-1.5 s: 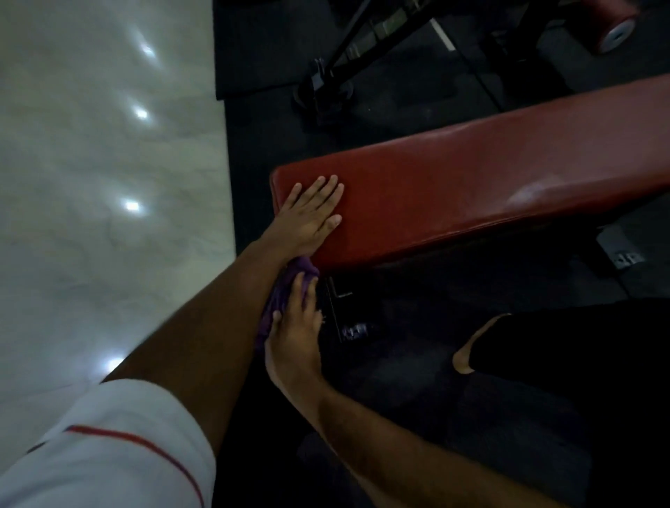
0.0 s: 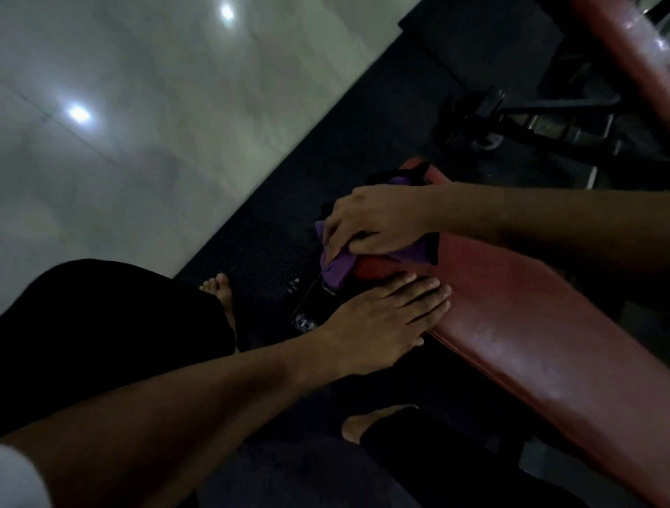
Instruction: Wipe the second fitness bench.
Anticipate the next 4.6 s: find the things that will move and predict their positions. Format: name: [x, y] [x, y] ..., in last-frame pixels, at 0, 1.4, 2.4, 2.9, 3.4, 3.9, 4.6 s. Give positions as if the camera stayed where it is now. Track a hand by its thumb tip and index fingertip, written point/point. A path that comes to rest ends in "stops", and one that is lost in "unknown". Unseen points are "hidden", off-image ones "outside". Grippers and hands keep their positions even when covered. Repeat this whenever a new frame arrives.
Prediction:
purple cleaning cloth: [372, 239] [489, 221] [439, 355] [318, 319] [399, 301] outside hidden
left hand: [420, 332]/[440, 292] [419, 289]/[440, 257] [411, 272]/[440, 253] [393, 265]/[433, 237] [457, 262]/[459, 250] outside outside
right hand: [349, 249]/[330, 261] [465, 178]/[471, 194] [452, 365]/[457, 371] [375, 288]/[353, 269] [445, 289]/[422, 283] outside unknown

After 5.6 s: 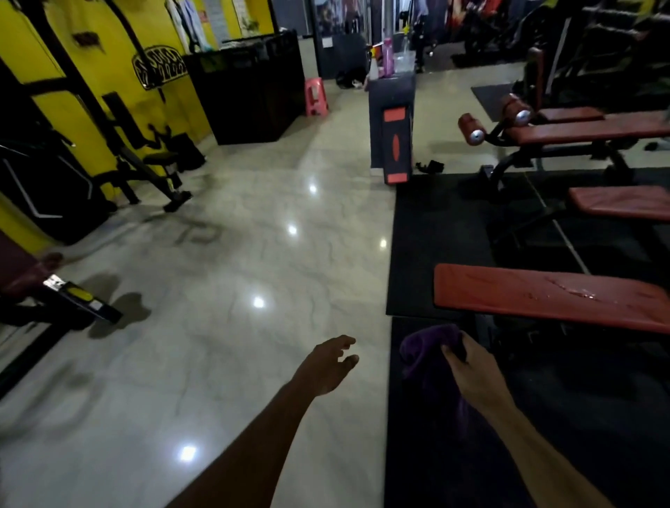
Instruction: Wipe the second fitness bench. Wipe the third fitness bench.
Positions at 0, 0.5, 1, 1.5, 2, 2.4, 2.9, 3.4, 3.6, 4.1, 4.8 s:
purple cleaning cloth: [434, 369] [511, 304] [610, 317] outside outside outside outside outside outside outside outside
left hand: [358, 354]/[355, 339] [441, 283]/[440, 275] [514, 285]/[513, 282] [619, 282]/[619, 280] outside outside outside outside outside outside outside
right hand: [445, 344]/[440, 341] [524, 283]/[520, 274] [636, 298]/[627, 296] outside outside outside outside outside outside outside outside

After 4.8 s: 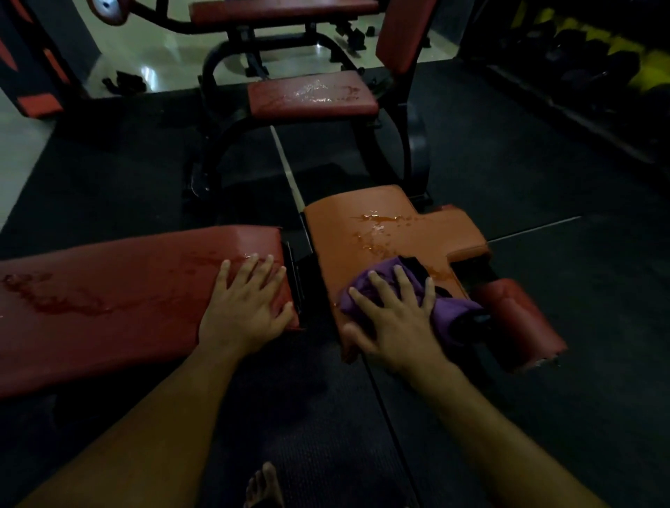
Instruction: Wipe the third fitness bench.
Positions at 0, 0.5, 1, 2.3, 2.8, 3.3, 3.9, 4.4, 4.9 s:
purple cleaning cloth: [410, 295] [395, 313] [448, 308] [423, 362] [453, 300] [455, 265] [441, 234] [444, 238] [479, 245]
left hand: [287, 304]/[275, 270] [285, 304]/[275, 269] [285, 303]/[275, 267] [284, 305]/[274, 270] [375, 258]/[346, 233] [380, 259]/[357, 232] stops
right hand: [356, 314]/[360, 283] [341, 358]/[335, 342] [376, 295]/[382, 286] [418, 343]/[411, 329] [434, 279]/[439, 260] [437, 260]/[438, 230] [410, 221]/[409, 207] [414, 226]/[409, 212] [465, 230]/[455, 213]

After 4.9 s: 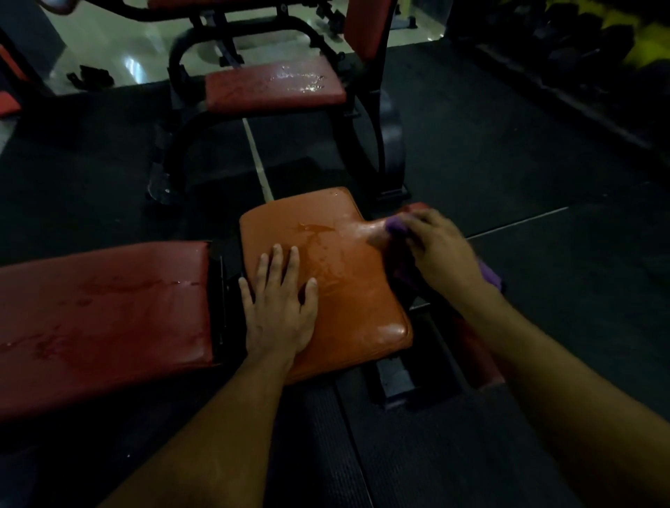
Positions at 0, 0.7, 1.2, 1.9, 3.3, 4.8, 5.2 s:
purple cleaning cloth: [429, 257] [413, 278] [384, 299] [282, 394] [186, 391] hidden hidden
left hand: [311, 279]/[290, 246] [311, 279]/[289, 245] [314, 279]/[294, 250] [252, 343]/[263, 340] [183, 343]/[188, 340] unknown
right hand: [413, 240]/[403, 220] [403, 254]/[395, 233] [399, 280]/[401, 266] [282, 369]/[282, 335] [239, 391]/[219, 354] unknown

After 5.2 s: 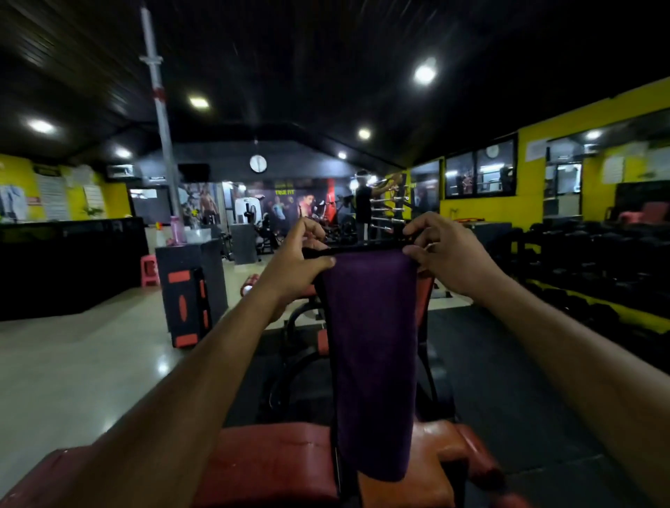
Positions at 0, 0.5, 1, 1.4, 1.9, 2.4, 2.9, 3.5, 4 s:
purple cleaning cloth: [372, 356] [375, 382] [367, 432] [356, 483] [355, 504] [373, 500] [417, 464] [383, 456] [377, 483]
left hand: [333, 258]/[329, 242] [327, 272]/[316, 258] [340, 349]/[347, 349] [332, 480]/[338, 443] [334, 463]/[337, 428] [346, 437]/[353, 432] [313, 452]/[308, 430] stops
right hand: [405, 247]/[404, 234] [398, 252]/[390, 244] [398, 304]/[379, 335] [391, 462]/[385, 410] [396, 476]/[382, 438] [380, 487]/[383, 457] [409, 430]/[414, 421] [377, 443]/[381, 424] [382, 474]/[376, 448]

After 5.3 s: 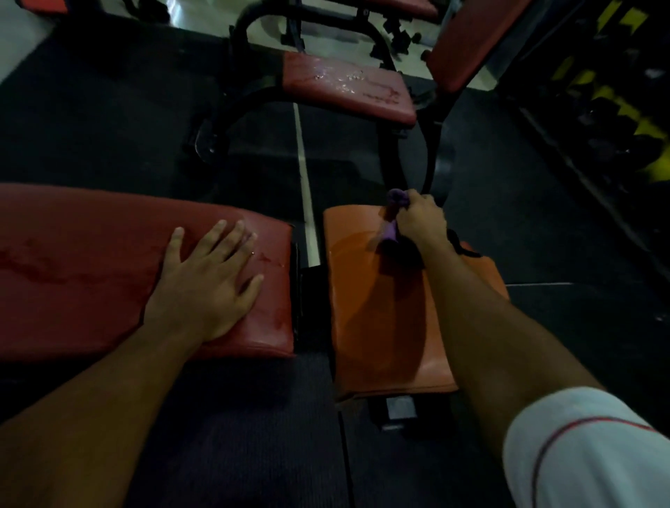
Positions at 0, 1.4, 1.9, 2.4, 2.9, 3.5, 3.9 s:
purple cleaning cloth: [403, 228] [362, 273] [349, 249] [370, 287] [387, 390] [480, 345] [460, 404]
right hand: [405, 212]/[405, 202] [341, 281]/[317, 268] [332, 245]/[314, 237] [329, 312]/[325, 291] [357, 432]/[331, 396] [476, 313]/[475, 304] [488, 381]/[493, 368]

